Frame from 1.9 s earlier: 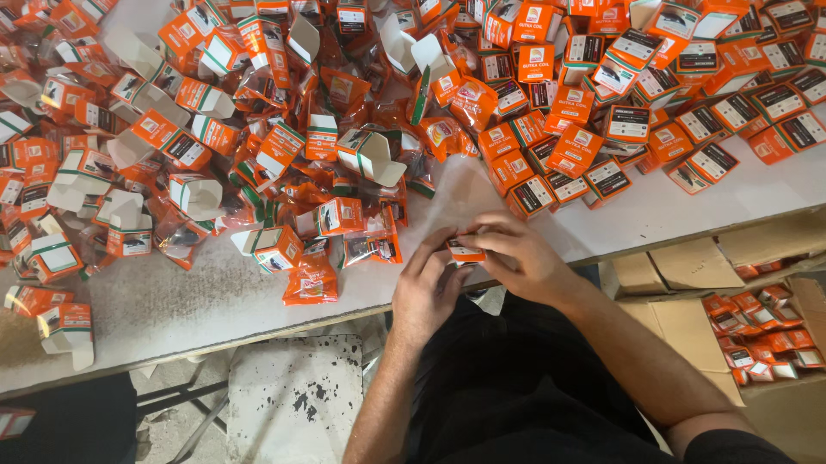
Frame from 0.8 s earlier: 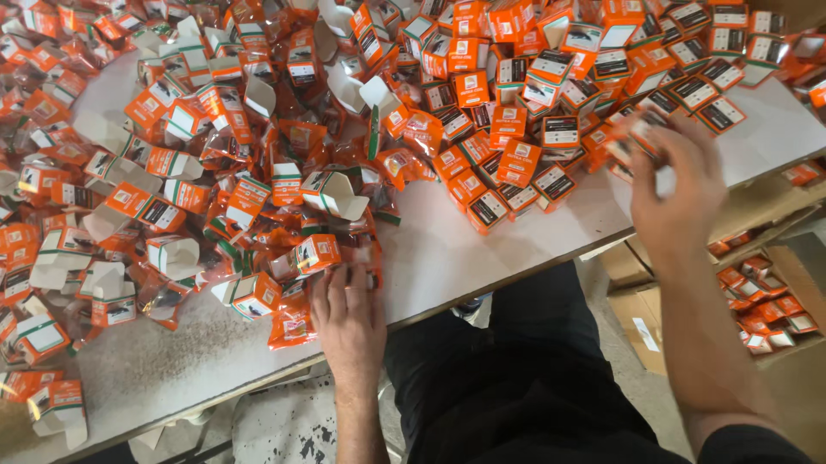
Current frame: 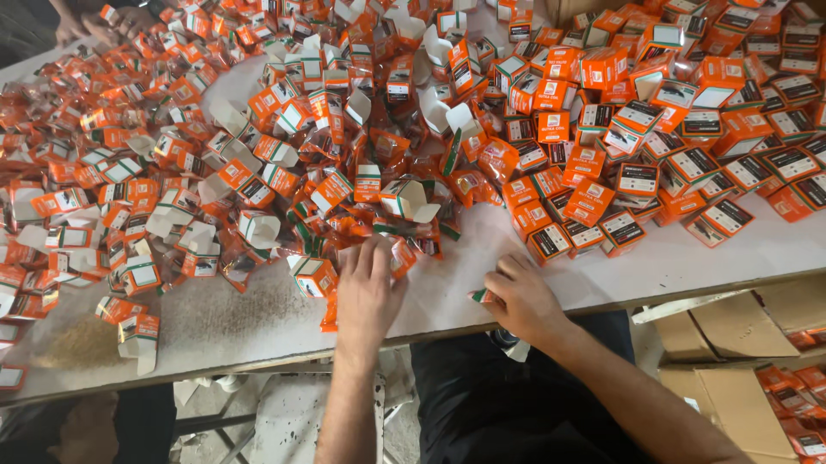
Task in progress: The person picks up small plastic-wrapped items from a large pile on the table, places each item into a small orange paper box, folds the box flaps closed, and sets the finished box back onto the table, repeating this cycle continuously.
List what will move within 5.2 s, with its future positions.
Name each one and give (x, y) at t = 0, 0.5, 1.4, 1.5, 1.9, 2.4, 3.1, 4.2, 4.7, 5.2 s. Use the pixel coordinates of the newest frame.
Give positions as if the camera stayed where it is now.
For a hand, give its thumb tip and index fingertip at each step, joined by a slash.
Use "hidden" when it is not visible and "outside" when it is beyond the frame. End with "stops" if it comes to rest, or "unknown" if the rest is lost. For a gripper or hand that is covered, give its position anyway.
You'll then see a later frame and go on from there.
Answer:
small orange paper box: (391, 255) (485, 276) (493, 296) (497, 293) (481, 290) (476, 285) (482, 287) (486, 290) (492, 287) (492, 285)
plastic-wrapped item in orange packet: (488, 296) (515, 282) (514, 293) (522, 288) (505, 284) (553, 326) (481, 302) (487, 296) stops
left hand: (396, 276)/(390, 239) (491, 299)/(453, 263) (494, 321)/(482, 288) (490, 325)/(484, 296) (473, 322)/(465, 301) (484, 305)/(470, 269) (488, 312)/(484, 271) (486, 315)/(481, 296) (486, 318)/(482, 301) (492, 317)/(480, 292)
right hand: (482, 298)/(487, 284) (503, 275)/(506, 239) (488, 294)/(499, 269) (499, 284)/(501, 267) (502, 284)/(499, 264) (522, 295)/(524, 282) (512, 307)/(489, 287) (512, 307)/(512, 275) (488, 287)/(490, 256) (497, 289)/(492, 262)

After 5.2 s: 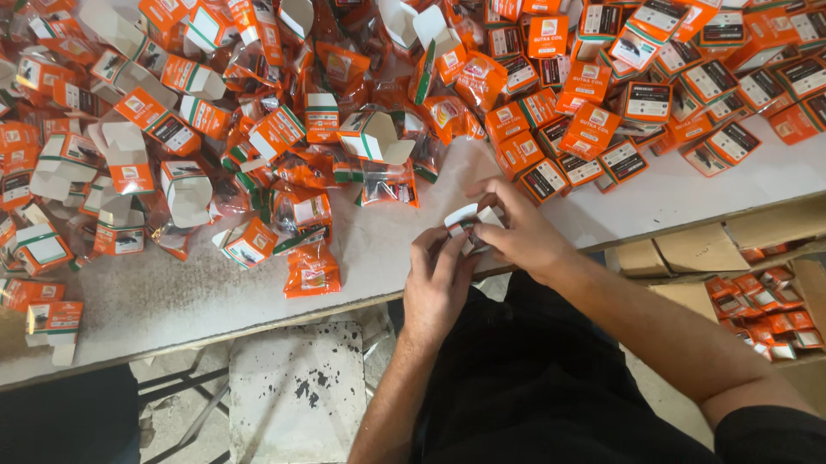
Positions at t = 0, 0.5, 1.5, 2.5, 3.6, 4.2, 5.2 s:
small orange paper box: (472, 227) (474, 229) (475, 240) (670, 102) (692, 52) stops
small orange paper box: (372, 138) (372, 138) (372, 138) (372, 138) (365, 99) (428, 241) (459, 240)
plastic-wrapped item in orange packet: (312, 269) (312, 269) (312, 269) (312, 265) (426, 292) (486, 251) (476, 227)
left hand: (473, 261)/(462, 236) (475, 256)/(467, 232) (471, 258)/(458, 242) (348, 280)/(332, 271) (377, 136)/(356, 115) (448, 252)/(419, 231) (467, 257)/(442, 216)
right hand: (477, 231)/(471, 201) (489, 240)/(492, 206) (497, 247)/(470, 232) (662, 127)/(682, 89) (407, 286)/(389, 270) (472, 238)/(449, 215) (471, 244)/(463, 214)

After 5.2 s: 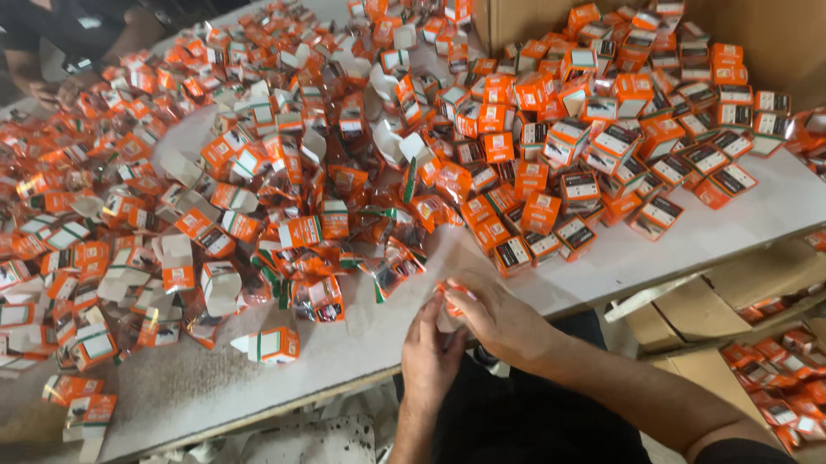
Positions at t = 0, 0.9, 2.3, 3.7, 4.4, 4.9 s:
small orange paper box: (450, 313) (456, 305) (462, 307) (607, 101) stops
small orange paper box: (274, 345) (274, 345) (274, 345) (291, 336) (449, 298) (445, 325)
plastic-wrapped item in orange packet: (395, 267) (395, 267) (395, 267) (468, 301) (482, 309) (474, 309)
left hand: (465, 332)/(438, 294) (468, 330)/(451, 305) (464, 333)/(461, 317) (312, 332)/(270, 333) (464, 345)/(467, 303) (465, 351)/(443, 334)
right hand: (463, 317)/(450, 289) (465, 331)/(460, 300) (481, 332)/(468, 313) (449, 311)/(445, 296) (465, 302)/(460, 275) (469, 298)/(471, 292)

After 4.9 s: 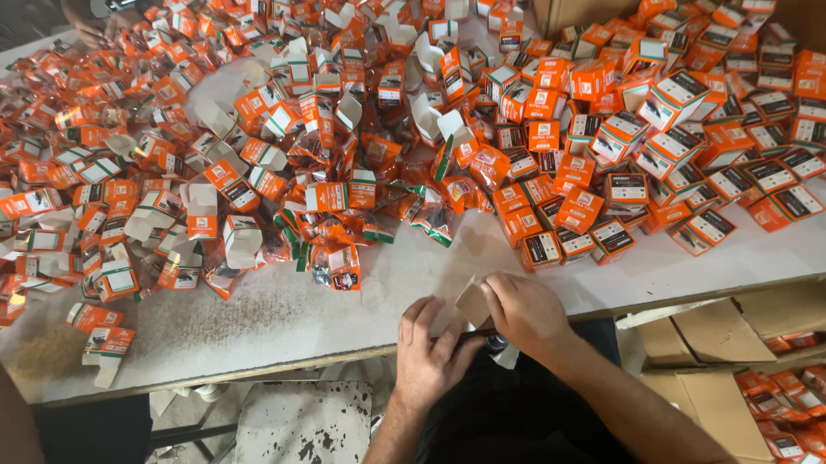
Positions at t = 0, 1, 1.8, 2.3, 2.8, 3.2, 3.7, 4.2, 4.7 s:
small orange paper box: (462, 313) (469, 290) (471, 283) (473, 284) (474, 294) (473, 299) (475, 297) (553, 133) (527, 177)
plastic-wrapped item in orange packet: (490, 300) (476, 299) (479, 288) hidden hidden hidden hidden hidden hidden
plastic-wrapped item in orange packet: (339, 267) (339, 267) (339, 267) (339, 267) (339, 267) (339, 267) (339, 267) (365, 276) (500, 276)
left hand: (475, 340)/(455, 321) (482, 317)/(465, 282) (475, 316)/(469, 284) (480, 318)/(471, 292) (473, 318)/(448, 291) (474, 320)/(448, 291) (474, 323)/(467, 315) (389, 291)/(390, 272) (324, 217)/(297, 196)
right hand: (485, 288)/(488, 282) (474, 292)/(475, 276) (481, 304)/(476, 265) (483, 291)/(476, 273) (478, 314)/(470, 287) (479, 319)/(479, 302) (489, 322)/(476, 305) (520, 266)/(510, 249) (430, 310)/(429, 258)

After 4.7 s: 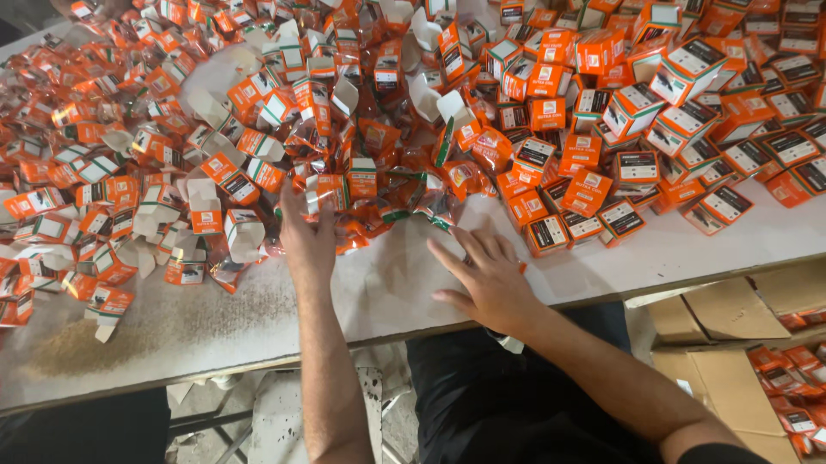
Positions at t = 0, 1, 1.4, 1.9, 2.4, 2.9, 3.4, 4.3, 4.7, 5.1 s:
small orange paper box: (325, 193) (479, 287) (466, 282) (471, 278) (469, 279) (473, 280) (468, 279) (478, 289) stops
plastic-wrapped item in orange packet: (506, 262) (509, 280) (499, 279) (509, 275) (472, 287) (474, 284) hidden hidden hidden hidden
left hand: (326, 207)/(297, 186) (454, 325)/(459, 305) (449, 314)/(455, 290) (478, 301)/(462, 260) (482, 301)/(466, 266) (475, 313)/(470, 283) (476, 304)/(468, 288) (473, 307)/(454, 290) (479, 313)/(459, 282) (483, 312)/(459, 283)
right hand: (437, 297)/(433, 244) (478, 289)/(492, 249) (484, 275)/(481, 254) (501, 286)/(506, 245) (488, 294)/(475, 269) (476, 313)/(482, 274) (482, 295)/(475, 277) (490, 313)/(475, 287) (488, 318)/(476, 284) (486, 306)/(476, 281)

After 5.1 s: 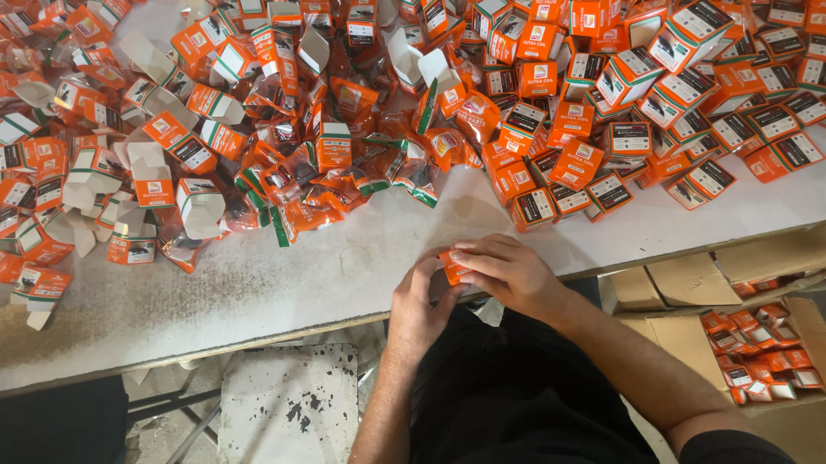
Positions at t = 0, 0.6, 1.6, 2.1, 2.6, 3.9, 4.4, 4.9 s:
small orange paper box: (456, 266) (458, 266) (574, 39) stops
small orange paper box: (334, 146) (334, 146) (334, 146) (334, 143) (376, 220) (446, 256) stops
plastic-wrapped item in orange packet: hidden hidden (360, 212) (407, 265) (460, 268) (446, 273) (452, 270) (454, 262)
left hand: (463, 286)/(439, 258) (463, 289)/(450, 259) (364, 235)/(363, 217) (358, 150)/(326, 111) (391, 255)/(362, 227) (457, 286)/(444, 244) (463, 284)/(446, 243) (461, 283)/(446, 265)
right hand: (467, 281)/(458, 256) (466, 282)/(458, 266) (394, 264)/(375, 221) (425, 287)/(395, 262) (453, 261)/(437, 250) (441, 268)/(447, 251) (464, 267)/(455, 246) (463, 282)/(460, 253)

